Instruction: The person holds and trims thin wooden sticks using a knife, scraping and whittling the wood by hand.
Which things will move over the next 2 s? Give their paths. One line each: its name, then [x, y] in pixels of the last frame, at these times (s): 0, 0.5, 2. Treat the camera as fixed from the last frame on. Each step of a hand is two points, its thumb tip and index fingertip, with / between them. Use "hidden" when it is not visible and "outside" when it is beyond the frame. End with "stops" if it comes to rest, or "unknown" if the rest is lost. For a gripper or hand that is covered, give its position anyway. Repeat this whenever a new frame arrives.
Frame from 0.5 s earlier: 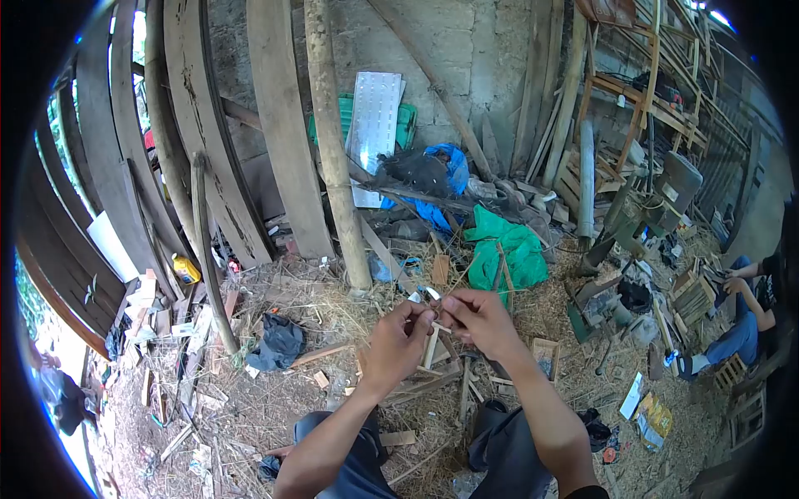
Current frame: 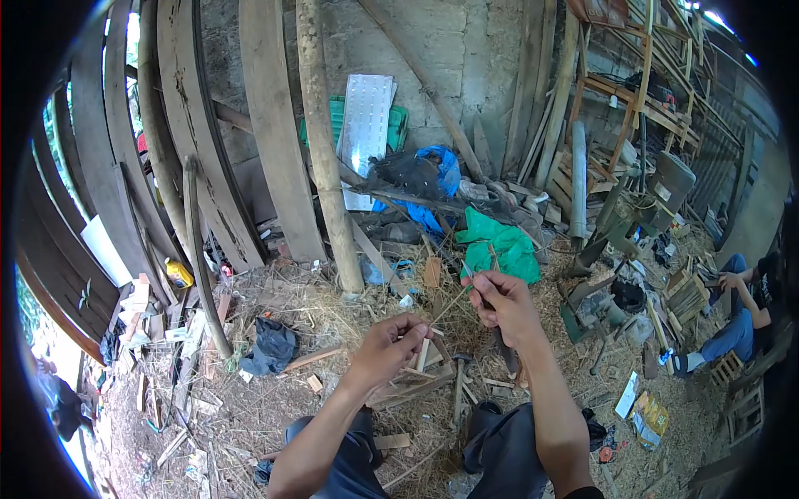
carving knife with dark handle: [491, 314] [504, 310] [472, 324]
thin wooden stick: [449, 307] [440, 305] [432, 307]
left hand: [425, 328]/[431, 336] [416, 326]/[418, 330] [421, 323]/[418, 319]
right hand: [478, 277]/[465, 283] [498, 269]/[486, 269] [450, 294]/[440, 301]

